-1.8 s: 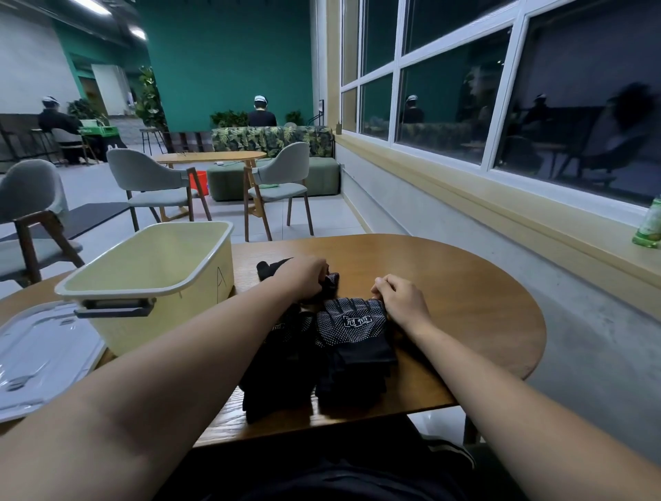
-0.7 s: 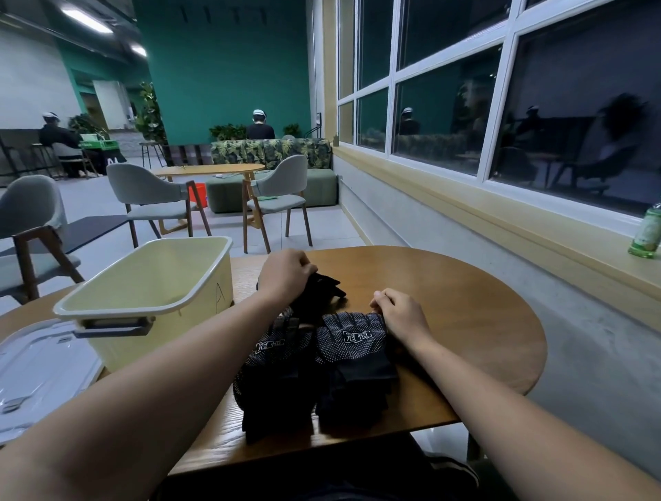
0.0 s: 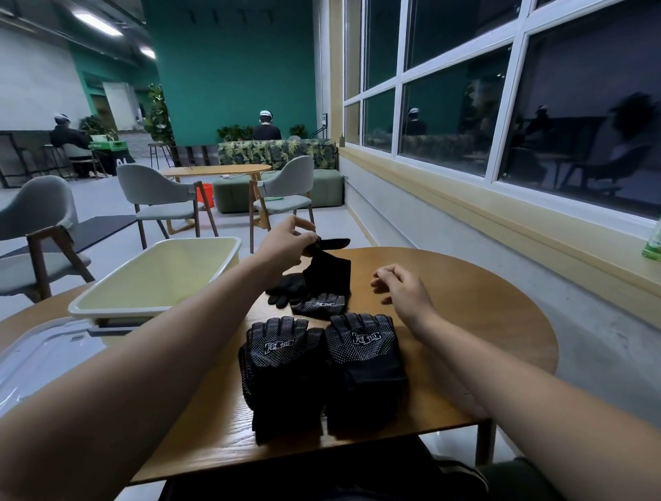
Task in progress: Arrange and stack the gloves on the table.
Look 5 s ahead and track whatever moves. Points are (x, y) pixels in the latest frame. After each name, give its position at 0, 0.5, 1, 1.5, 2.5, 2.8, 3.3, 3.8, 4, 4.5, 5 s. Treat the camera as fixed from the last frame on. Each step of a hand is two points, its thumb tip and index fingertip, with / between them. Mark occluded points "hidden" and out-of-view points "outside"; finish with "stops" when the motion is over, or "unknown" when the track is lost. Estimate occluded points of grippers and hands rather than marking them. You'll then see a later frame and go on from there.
black dotted glove: (326, 271) (324, 260) (324, 259) (312, 256) (306, 257) (295, 298) (291, 338) (281, 349) stops
black dotted glove: (320, 305) (320, 305) (320, 305) (320, 305) (320, 305) (320, 305) (320, 305) (320, 305) (305, 307) (333, 296) (326, 296)
left hand: (313, 233)/(313, 229) (300, 234)/(309, 234) (323, 234)/(320, 226) (311, 229)/(314, 222) (287, 267)/(288, 261) (273, 334)/(279, 325) (284, 371)/(280, 369) (260, 338)/(257, 349) (256, 349)/(257, 356) (239, 339)/(247, 350) (241, 341)/(246, 353)
right hand: (382, 271)/(376, 280) (337, 242)/(336, 241) (318, 221)/(320, 216) (312, 214)/(320, 204) (312, 238)/(269, 273) (318, 239)/(272, 280) (306, 254)/(293, 287) (325, 293)/(327, 287) (316, 318)/(320, 302) (342, 279)/(337, 270) (335, 314)/(338, 302)

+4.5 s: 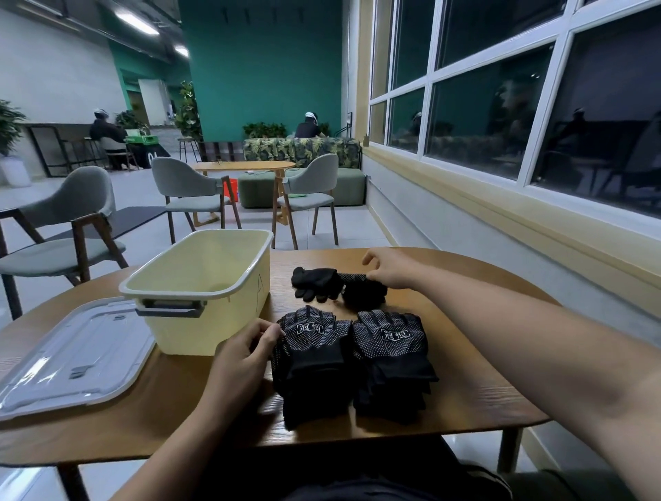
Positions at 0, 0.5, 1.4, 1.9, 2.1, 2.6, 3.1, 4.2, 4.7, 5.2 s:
black dotted glove: (362, 291) (355, 291) (364, 289) (361, 300) (358, 302) (354, 301) (374, 260) (382, 339) (388, 335) (388, 335)
black dotted glove: (316, 281) (316, 281) (316, 281) (316, 281) (316, 281) (316, 281) (316, 281) (316, 281) (316, 281) (336, 281)
left hand: (273, 327)/(280, 338) (274, 329)/(279, 341) (273, 330)/(279, 343) (273, 329)/(279, 342) (274, 330)/(278, 343) (273, 329)/(278, 343) (273, 329)/(278, 343) (273, 323)/(280, 335) (315, 286)/(317, 287) (330, 282)/(315, 274)
right hand: (370, 276)/(365, 267) (362, 310)/(365, 298) (368, 271)/(370, 275) (368, 254)/(373, 265) (357, 296)/(362, 292) (379, 301)/(370, 304) (379, 228)/(374, 214) (378, 365)/(379, 350) (417, 296)/(420, 306) (416, 315)/(418, 321)

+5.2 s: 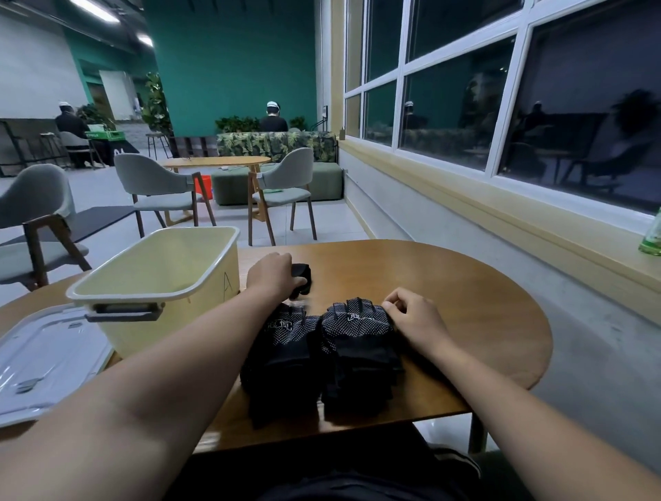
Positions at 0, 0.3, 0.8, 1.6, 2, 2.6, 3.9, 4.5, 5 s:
black dotted glove: (301, 276) (301, 278) (319, 266) (324, 260) (318, 271) (321, 259) (285, 332) stops
black dotted glove: hidden hidden (343, 294) (343, 294) (343, 294) (343, 294) (343, 294) (336, 295) (337, 276)
left hand: (302, 277)/(286, 270) (286, 275)/(291, 274) (305, 236)/(309, 239) (313, 235)/(314, 234) (295, 241)/(310, 249) (295, 233)/(310, 234) (259, 334)/(271, 332) (232, 336)/(231, 337) (230, 338)/(235, 340)
right hand: (386, 306)/(387, 312) (386, 307)/(388, 313) (388, 305)/(389, 312) (393, 295)/(391, 308) (393, 295)/(391, 309) (393, 296)/(392, 310) (385, 300)/(385, 307) (356, 296)/(334, 292) (332, 260)/(334, 269)

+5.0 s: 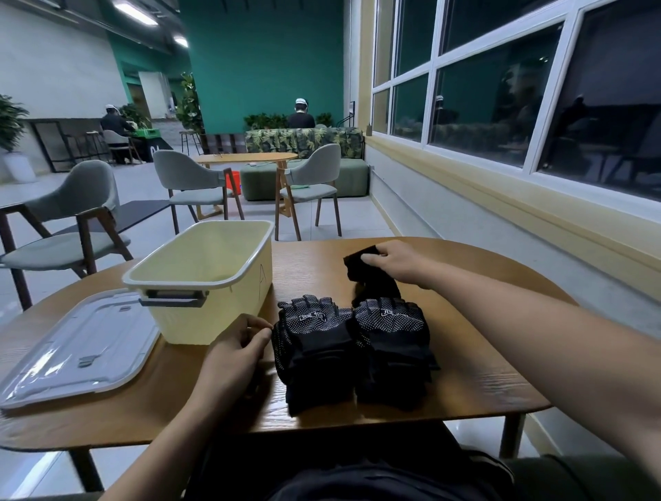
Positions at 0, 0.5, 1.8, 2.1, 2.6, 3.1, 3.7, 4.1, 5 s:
black dotted glove: (314, 324) (314, 324) (316, 324) (316, 313) (317, 270) (314, 260) (323, 260) stops
black dotted glove: (369, 272) (370, 255) (389, 323) (386, 310) (372, 265) (362, 256) stops
stack of black gloves: (316, 362) (316, 362) (322, 363) (321, 347) (325, 289) (324, 279) stops
stack of black gloves: (393, 359) (393, 359) (386, 367) (382, 348) (370, 287) (365, 277) stops
left hand: (267, 327)/(271, 329) (267, 328)/(272, 330) (312, 411)/(322, 348) (311, 383)/(321, 333) (309, 314)/(318, 280) (308, 299)/(311, 268) (313, 264)/(310, 266) (308, 270)/(314, 272) (309, 262)/(309, 266)
right hand: (364, 255)/(366, 264) (379, 224)/(369, 231) (399, 410)/(383, 341) (390, 378)/(375, 325) (381, 307)/(370, 280) (377, 293)/(373, 263) (376, 289)/(374, 273) stops

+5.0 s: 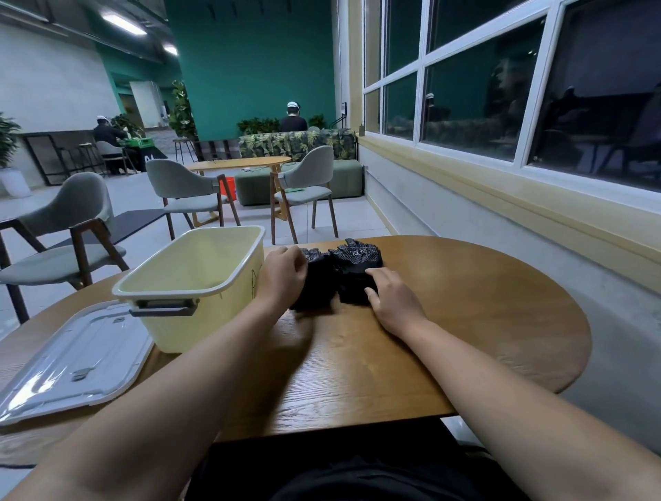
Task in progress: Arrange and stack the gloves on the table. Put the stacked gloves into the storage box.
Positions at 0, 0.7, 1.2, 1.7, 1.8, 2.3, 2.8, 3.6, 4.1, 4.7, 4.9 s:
black dotted glove: (313, 264) (317, 332) (324, 350) (327, 364) (327, 364) (327, 364) (327, 364) (327, 364) hidden hidden hidden
black dotted glove: (356, 256) (356, 256) (353, 256) (349, 261) (349, 254) (342, 258) (303, 285) (328, 312) (333, 338) (333, 348) (333, 351)
left hand: (301, 265)/(301, 269) (320, 346)/(314, 345) (329, 357)/(327, 345) (315, 340)/(319, 336) (305, 331)/(313, 331) (307, 242)/(303, 235) (310, 238)/(317, 230) (324, 348)/(333, 337) (338, 384)/(345, 371) (343, 396)/(349, 383) (346, 396)/(346, 372)
right hand: (370, 288)/(369, 271) (369, 287)/(366, 272) (353, 273)/(357, 272) (359, 246)/(360, 254) (363, 231)/(364, 240) (345, 216)/(343, 221) (335, 235)/(315, 263) (354, 251)/(307, 283) (351, 268)/(323, 299) (344, 269)/(340, 273) (349, 288)/(345, 280)

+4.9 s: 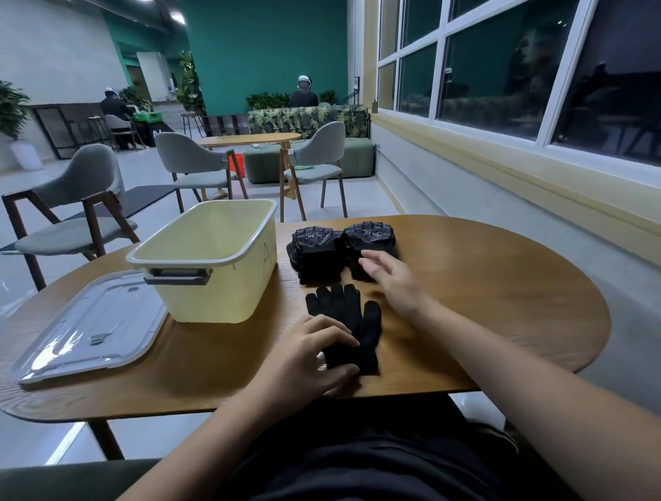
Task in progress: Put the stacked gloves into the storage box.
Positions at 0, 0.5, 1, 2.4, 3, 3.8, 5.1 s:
left hand: (357, 369)/(358, 346) (349, 365)/(350, 353) (336, 340)/(333, 335) (326, 339)/(328, 336) (329, 342)/(329, 334) (333, 357)/(332, 338) (328, 350)/(329, 331)
right hand: (362, 264)/(358, 256) (358, 330)/(355, 326) (356, 336)/(355, 332) (360, 334)/(357, 333) (353, 340)/(353, 334) (352, 350)/(354, 338) (352, 345)/(352, 329)

